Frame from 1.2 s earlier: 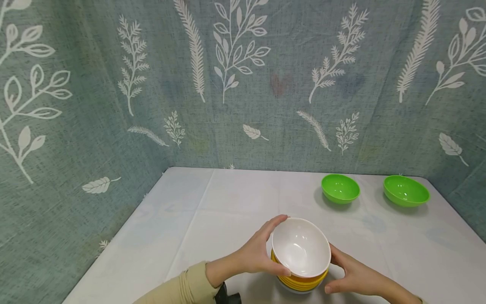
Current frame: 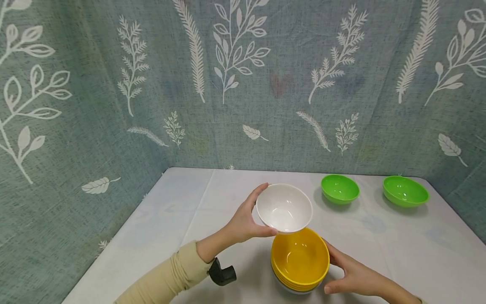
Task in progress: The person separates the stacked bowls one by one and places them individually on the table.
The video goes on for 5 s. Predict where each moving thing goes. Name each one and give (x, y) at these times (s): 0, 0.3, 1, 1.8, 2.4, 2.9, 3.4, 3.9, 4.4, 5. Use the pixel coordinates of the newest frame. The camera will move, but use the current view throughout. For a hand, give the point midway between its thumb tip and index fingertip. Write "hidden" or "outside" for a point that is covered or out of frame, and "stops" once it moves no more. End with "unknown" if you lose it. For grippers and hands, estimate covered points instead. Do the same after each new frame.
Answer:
white bowl: (284, 209) (281, 200) (275, 191) (267, 192) (264, 195) (263, 197) (264, 197) (263, 190) (264, 188) (265, 186)
left hand: (265, 205) (262, 197) (258, 189) (252, 190) (249, 192) (248, 194) (248, 192) (245, 190) (246, 188) (246, 187)

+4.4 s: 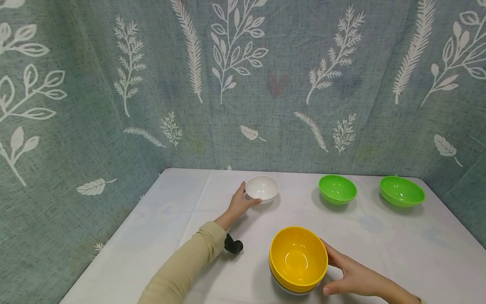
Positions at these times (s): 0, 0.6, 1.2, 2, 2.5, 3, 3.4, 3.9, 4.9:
left hand: (244, 189) (244, 187) (242, 188) (245, 196) (260, 213) (271, 231) (277, 242) (279, 250) (275, 241)

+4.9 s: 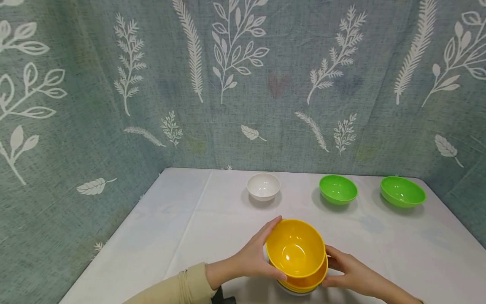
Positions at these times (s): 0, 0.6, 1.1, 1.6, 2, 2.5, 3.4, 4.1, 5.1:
yellow bowl: (295, 248) (286, 236) (274, 225) (259, 214) (246, 203) (234, 196) (217, 187) (212, 182) (209, 187)
left hand: (276, 241) (267, 230) (256, 221) (242, 212) (229, 202) (217, 196) (201, 186) (196, 180) (195, 184)

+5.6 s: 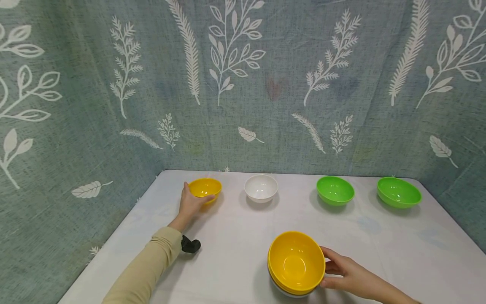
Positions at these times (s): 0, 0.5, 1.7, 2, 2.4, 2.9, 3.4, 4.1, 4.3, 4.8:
yellow bowl: (204, 191) (200, 190) (194, 186) stops
left hand: (190, 187) (186, 188) (177, 189) (177, 190) (177, 190) (189, 191) (206, 200) (238, 223) (245, 228) (264, 248)

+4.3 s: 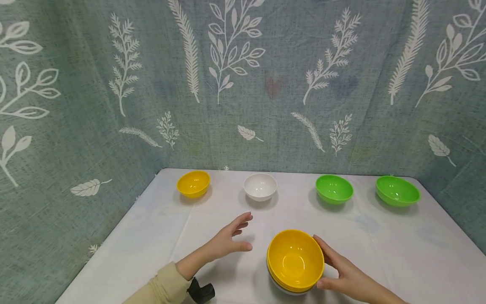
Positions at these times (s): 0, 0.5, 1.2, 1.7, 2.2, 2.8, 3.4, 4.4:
yellow bowl: (295, 259) (295, 259) (296, 259) (295, 259) (296, 258) (296, 257) (308, 247) (340, 237)
left hand: (245, 227) (263, 246) (273, 255) stops
right hand: (304, 255) (302, 256) (296, 255) (294, 256) (294, 254) (295, 251) (307, 243) (339, 234)

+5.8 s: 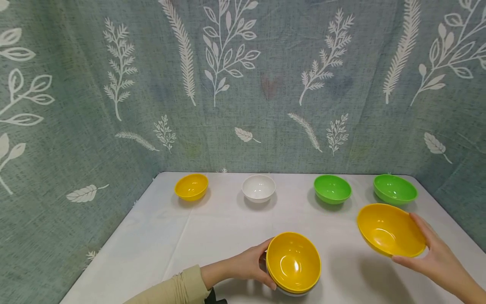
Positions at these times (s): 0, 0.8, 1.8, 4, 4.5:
yellow bowl: (391, 231) (404, 231) (417, 233) hidden hidden
right hand: (392, 231) (405, 227) (419, 230) unknown

